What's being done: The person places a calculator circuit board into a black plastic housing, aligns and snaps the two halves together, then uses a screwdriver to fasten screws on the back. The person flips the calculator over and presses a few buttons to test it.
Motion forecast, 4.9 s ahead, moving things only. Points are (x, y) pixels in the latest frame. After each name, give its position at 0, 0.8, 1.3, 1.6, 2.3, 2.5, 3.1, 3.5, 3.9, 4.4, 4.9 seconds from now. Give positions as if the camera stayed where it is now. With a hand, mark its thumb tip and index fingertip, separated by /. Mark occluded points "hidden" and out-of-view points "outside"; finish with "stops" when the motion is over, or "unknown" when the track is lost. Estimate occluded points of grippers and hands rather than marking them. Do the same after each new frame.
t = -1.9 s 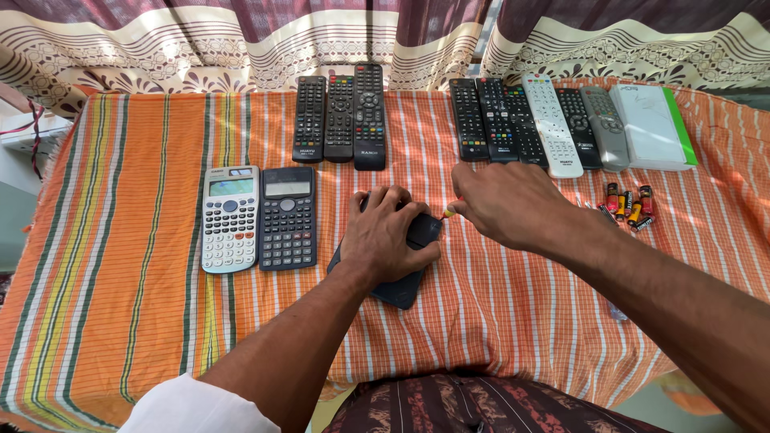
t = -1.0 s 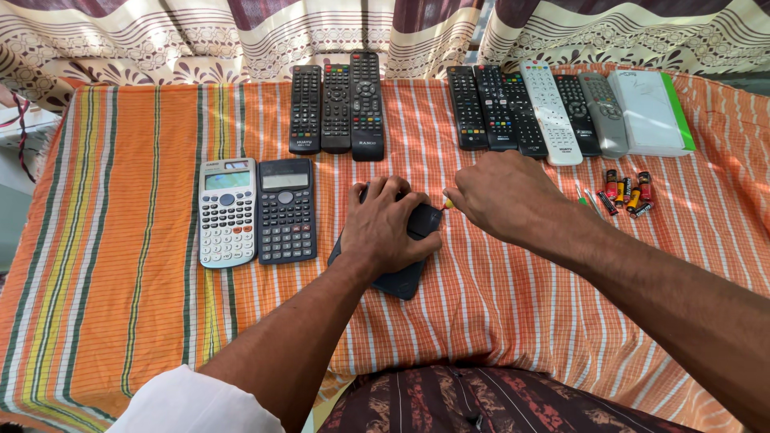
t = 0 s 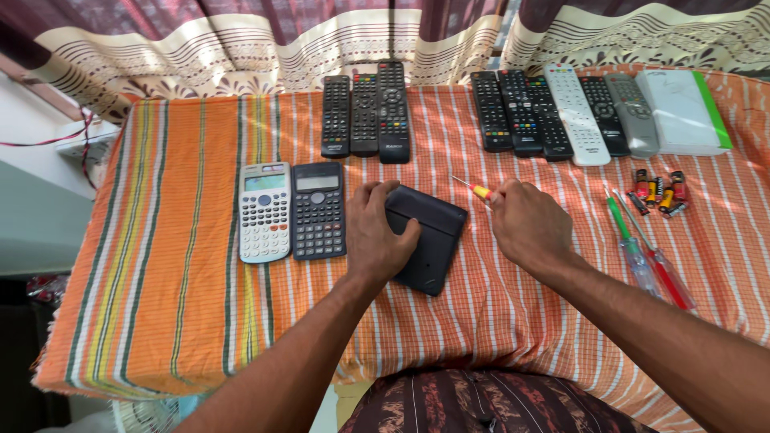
black desktop calculator: (419, 238) (418, 241) (418, 241) (414, 242) (419, 223) (420, 210) (423, 185) (426, 181) (431, 178) (425, 164) (428, 163)
left hand: (413, 222)/(393, 183) (415, 223)/(380, 177) (413, 228)/(376, 189) (404, 228)/(371, 193) (407, 210)/(375, 165) (407, 193)/(374, 152) (408, 172)/(372, 132) (412, 167)/(377, 123) (404, 161)/(380, 122) (376, 149)/(374, 126) (369, 152)/(370, 124)
right hand: (493, 195)/(502, 205) (461, 221)/(470, 239) (463, 224)/(467, 228) (462, 224)/(471, 233) (459, 197)/(457, 172) (461, 179)/(457, 156) (463, 153)/(460, 130) (471, 137)/(469, 135) (477, 135)/(471, 135) (476, 135)/(463, 148) (478, 139)/(466, 151)

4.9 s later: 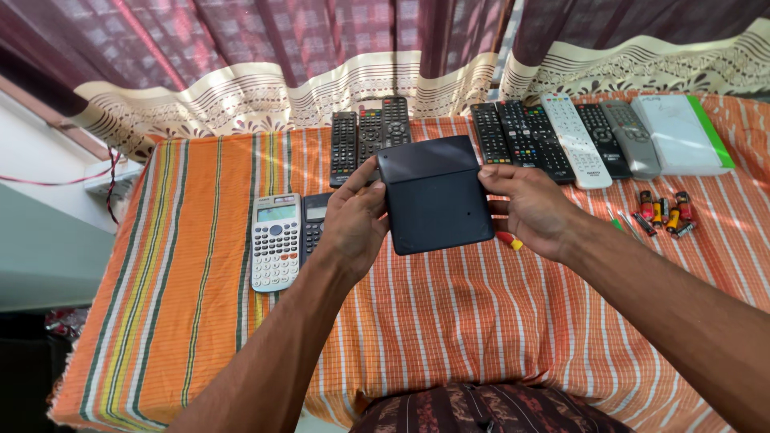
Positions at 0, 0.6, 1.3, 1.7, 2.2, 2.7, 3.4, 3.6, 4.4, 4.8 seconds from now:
black desktop calculator: (436, 195) (441, 199) (431, 182) (424, 195) (408, 194) (428, 192) (444, 184) (446, 185) (449, 190) (444, 192)
left hand: (379, 186)/(380, 159) (388, 193)/(383, 175) (404, 185)/(398, 171) (423, 175)/(408, 157) (371, 165)/(427, 184) (371, 164)/(411, 168) (387, 175)/(408, 166) (406, 186)/(411, 168) (426, 204)/(414, 172) (427, 211)/(411, 172)
right hand: (483, 173)/(472, 184) (487, 178)/(470, 183) (461, 163)/(451, 167) (450, 177)/(430, 177) (468, 165)/(464, 162) (477, 169)/(462, 184) (489, 160)/(477, 168) (488, 166)/(477, 166) (466, 195)/(475, 162) (460, 198)/(471, 164)

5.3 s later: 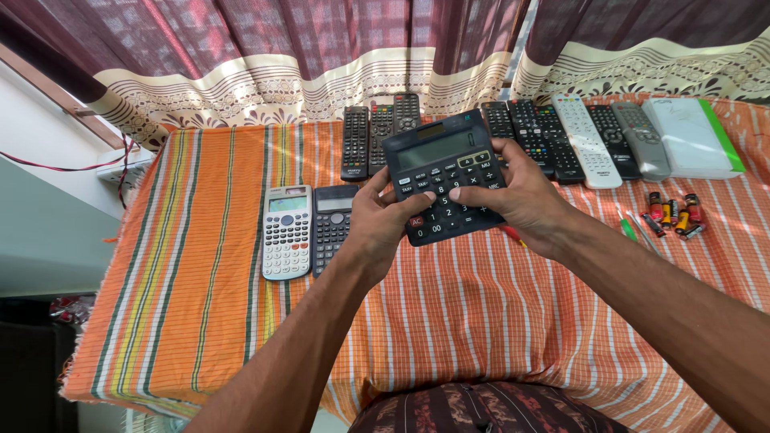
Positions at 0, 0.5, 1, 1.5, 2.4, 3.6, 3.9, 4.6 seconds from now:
black desktop calculator: (446, 178) (421, 179) (412, 174) (417, 166) (415, 160) (406, 142) (408, 143) (421, 154)
left hand: (429, 199)/(417, 166) (408, 217)/(381, 161) (399, 218)/(370, 176) (408, 217)/(374, 166) (408, 206)/(375, 160) (404, 178)/(363, 148) (401, 175)/(368, 146) (378, 168)/(379, 151)
right hand: (459, 198)/(474, 152) (432, 201)/(450, 148) (419, 194)/(437, 146) (424, 194)/(446, 134) (424, 190)/(440, 132) (420, 158)/(434, 115) (430, 144)/(431, 118) (460, 136)/(450, 137)

